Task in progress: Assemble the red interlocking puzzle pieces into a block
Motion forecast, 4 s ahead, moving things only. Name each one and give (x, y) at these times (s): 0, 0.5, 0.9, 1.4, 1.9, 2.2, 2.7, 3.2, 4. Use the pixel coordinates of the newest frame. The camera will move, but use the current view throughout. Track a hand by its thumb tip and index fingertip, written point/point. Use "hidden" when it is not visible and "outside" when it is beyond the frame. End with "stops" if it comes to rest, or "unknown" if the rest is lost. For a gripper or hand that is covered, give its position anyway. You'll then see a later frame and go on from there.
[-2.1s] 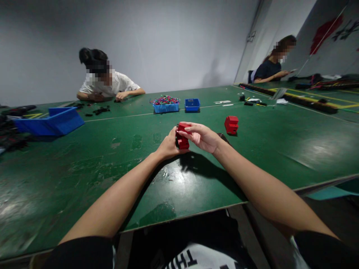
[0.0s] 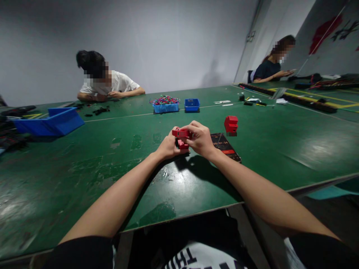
red notched puzzle piece: (181, 134) (190, 123) (192, 125) (185, 127) (182, 134) (181, 135) stops
left hand: (188, 151)/(184, 135) (189, 152)/(182, 128) (190, 152)/(182, 129) (190, 152)/(182, 127) (188, 150)/(182, 131) (188, 150)/(181, 127) (188, 150)/(181, 128) (187, 150)/(181, 130) (189, 150)/(184, 130)
right hand: (182, 136)/(179, 132) (186, 122)/(187, 126) (193, 122)/(191, 122) (181, 132)/(184, 123) (183, 139)/(181, 129) (182, 140)/(176, 127) (182, 139)/(172, 126) (182, 141)/(172, 128) (184, 140)/(175, 128)

